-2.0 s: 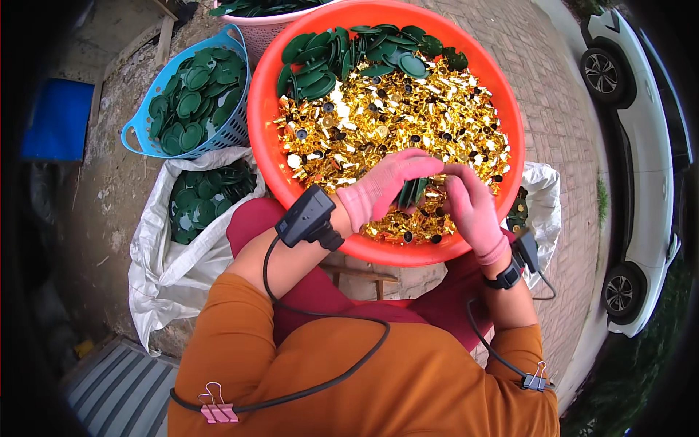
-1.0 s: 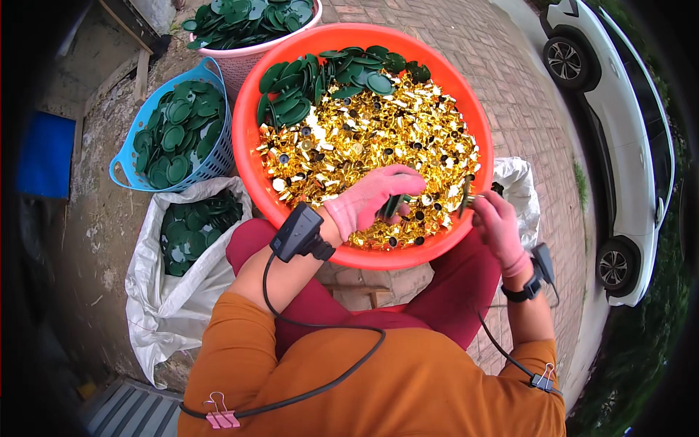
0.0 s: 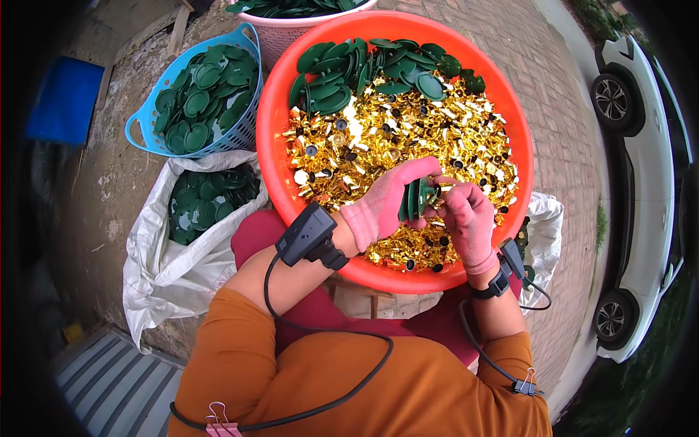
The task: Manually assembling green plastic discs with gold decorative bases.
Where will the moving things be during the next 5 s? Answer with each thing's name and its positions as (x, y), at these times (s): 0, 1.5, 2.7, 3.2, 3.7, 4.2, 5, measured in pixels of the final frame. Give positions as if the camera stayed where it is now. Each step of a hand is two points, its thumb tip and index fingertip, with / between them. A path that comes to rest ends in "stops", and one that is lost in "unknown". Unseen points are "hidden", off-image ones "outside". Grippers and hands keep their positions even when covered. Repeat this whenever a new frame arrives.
stack of green plastic discs: (414, 199) (427, 179) (398, 196) (387, 194) (412, 195) (430, 187) hidden
green plastic disc: (423, 198) hidden (493, 218) hidden hidden hidden hidden
gold decorative base: (439, 192) hidden (499, 222) hidden hidden hidden hidden
left hand: (424, 168)/(440, 171) (448, 198)/(439, 178) (409, 150)/(427, 163) (407, 152)/(415, 155) (428, 157)/(438, 175) (448, 196)/(441, 157) (441, 184)/(445, 171)
right hand: (452, 192)/(444, 195) (438, 205)/(440, 204) (502, 228)/(496, 226) (454, 178)/(455, 168) (445, 197)/(433, 179) (439, 200)/(424, 198) (429, 210)/(428, 192)

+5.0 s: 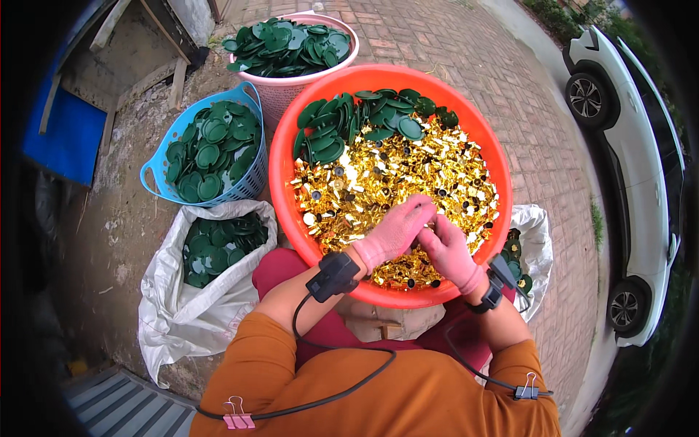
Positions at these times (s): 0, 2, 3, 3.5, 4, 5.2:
stack of green plastic discs: hidden (385, 201) (385, 202) (392, 202) (410, 195) (416, 204)
handful of green plastic discs: (402, 113) (402, 113) (401, 102) (407, 101) (424, 193) hidden
left hand: (428, 209)/(431, 199) (376, 168)/(382, 165) (378, 169)/(386, 169) (387, 168)/(390, 167) (403, 171)/(399, 163) (418, 190)/(425, 175)
right hand: (421, 232)/(419, 218) (399, 132)/(398, 125) (401, 102)/(407, 101) (414, 104)/(418, 96) (416, 209)/(422, 172) (429, 225)/(432, 193)

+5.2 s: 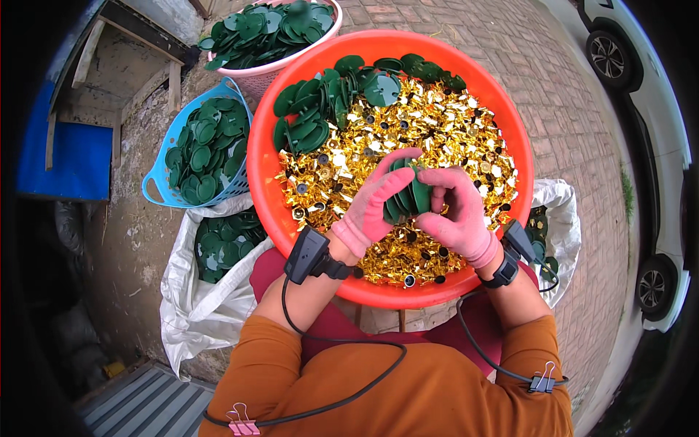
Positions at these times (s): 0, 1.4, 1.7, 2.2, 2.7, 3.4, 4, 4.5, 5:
stack of green plastic discs: (406, 193) (392, 209) (393, 218) (405, 212) (396, 246) (391, 209) (409, 210) (406, 221) (404, 226)
green plastic disc: (422, 192) (410, 204) (412, 214) (415, 209) (418, 245) (530, 242) hidden hidden hidden
gold decorative base: hidden (441, 193) (428, 205) (429, 223) (429, 243) (540, 242) hidden hidden hidden
left hand: (406, 178)/(420, 156) (399, 194)/(409, 169) (400, 196)/(416, 189) (420, 228)/(416, 182) (410, 212)/(426, 229) (413, 216)/(418, 174) (428, 209)/(432, 187) (424, 216)/(433, 192) (408, 195)/(430, 193)
right hand: (423, 219)/(425, 180) (441, 206)/(438, 183) (426, 214)/(425, 187) (425, 199)/(423, 211) (441, 252)/(425, 230) (539, 248)/(542, 241) (486, 180)/(480, 160) (438, 207)/(442, 200) (445, 209)/(445, 188)

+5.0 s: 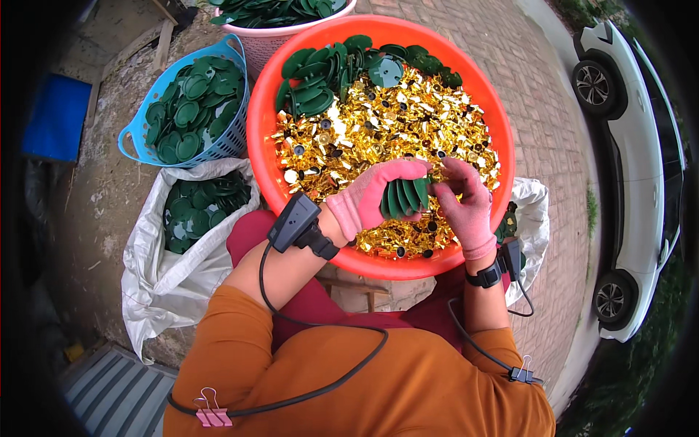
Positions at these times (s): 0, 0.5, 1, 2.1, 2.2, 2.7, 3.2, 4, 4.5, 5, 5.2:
stack of green plastic discs: (404, 196) (392, 201) (396, 179) (402, 206) (401, 203) (403, 194) (403, 203) (409, 185) (400, 206) (400, 193) (397, 203)
green plastic disc: (422, 192) (412, 197) (405, 172) (443, 206) (498, 216) hidden hidden hidden hidden hidden hidden
green plastic disc: hidden hidden hidden hidden hidden (416, 190) (417, 198) (410, 202) (406, 205) (515, 228) hidden
gold decorative base: (438, 175) (429, 185) hidden (453, 205) (505, 216) hidden hidden hidden hidden hidden hidden
gold decorative base: hidden hidden hidden hidden hidden (478, 178) (440, 193) hidden hidden hidden hidden
left hand: (413, 165)/(430, 168) (408, 167)/(422, 182) (415, 187)/(411, 165) (425, 198)/(427, 183) (420, 184)/(431, 176) (410, 166)/(423, 162) (421, 168)/(430, 181) (429, 197)/(425, 174) (414, 176)/(425, 192) (426, 168)/(423, 164) (417, 168)/(425, 178)
right hand: (440, 185)/(443, 165) (432, 193)/(428, 173) (413, 187)/(417, 179) (453, 210)/(447, 215) (505, 221)/(505, 220) (475, 181)/(480, 175) (437, 201)/(437, 179) (427, 199)/(416, 212) (415, 198)/(418, 187) (525, 232)/(532, 219) (484, 196)/(489, 188)

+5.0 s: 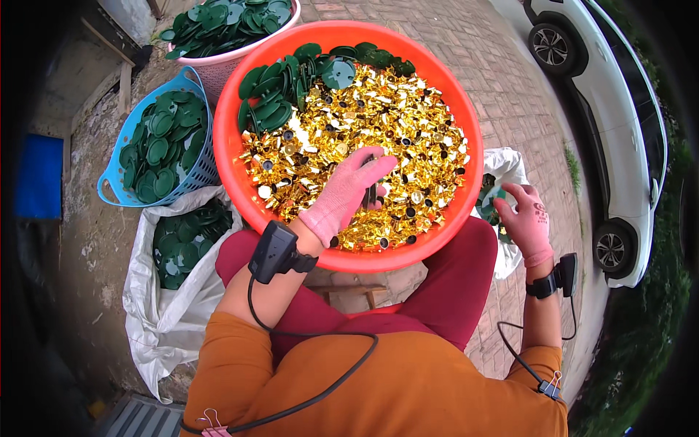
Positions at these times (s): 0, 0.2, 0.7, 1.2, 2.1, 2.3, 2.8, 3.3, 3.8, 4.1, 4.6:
stack of green plastic discs: (370, 188) (369, 198) (372, 200) (364, 206) (361, 177) (366, 165) (361, 194) (340, 184) (344, 186) stops
handful of green plastic discs: hidden hidden hidden hidden (388, 62) (388, 62) (388, 62) (379, 59) (363, 57) (375, 61) (375, 60)
gold decorative base: hidden (458, 169) (393, 188) (373, 190) hidden hidden hidden hidden hidden hidden hidden
left hand: (388, 158)/(387, 156) (381, 160)/(392, 168) (376, 155)/(402, 173) (364, 167)/(384, 182) (372, 176)/(378, 179) (382, 168)/(377, 150) (366, 156)/(384, 162) (344, 144)/(357, 145) (351, 147)/(364, 149) (352, 153)/(369, 154) (358, 155)/(375, 155)
right hand: (504, 200)/(508, 186) (457, 174)/(461, 165) (399, 197)/(401, 198) (371, 200)/(388, 203) (361, 209)/(359, 189) (376, 175)/(372, 193) (477, 153)/(479, 145) (400, 69)/(403, 66) (371, 63)/(373, 56) (380, 72)/(381, 64) (384, 57)/(382, 49)

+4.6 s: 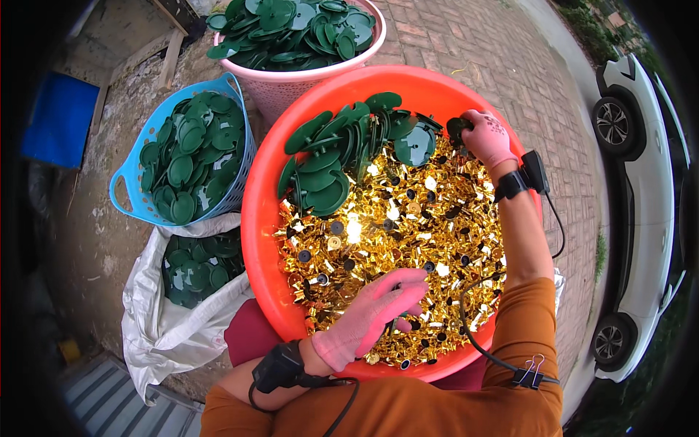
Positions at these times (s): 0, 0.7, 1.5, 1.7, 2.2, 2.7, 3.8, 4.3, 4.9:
stack of green plastic discs: (391, 320) (381, 297) (431, 297) (429, 297) (425, 288) (419, 302) (399, 295) (413, 313) (423, 309)
handful of green plastic discs: (459, 131) (486, 158) (442, 301) hidden hidden hidden hidden hidden hidden
left hand: (415, 291)/(431, 284) (382, 255)/(404, 250) (431, 268)/(450, 258) (432, 267)/(448, 257) (424, 261)/(446, 258) (425, 275)/(443, 277) (408, 271)/(421, 244) (437, 298)/(440, 270) (442, 289)/(446, 277)
right hand: (468, 127)/(467, 115) (478, 169)/(480, 162) (449, 306)/(452, 263) (447, 305)/(458, 264) (425, 325)/(423, 312) (443, 287)/(442, 275) (414, 331)/(428, 311) (462, 314)/(470, 290) (457, 308)/(460, 288)

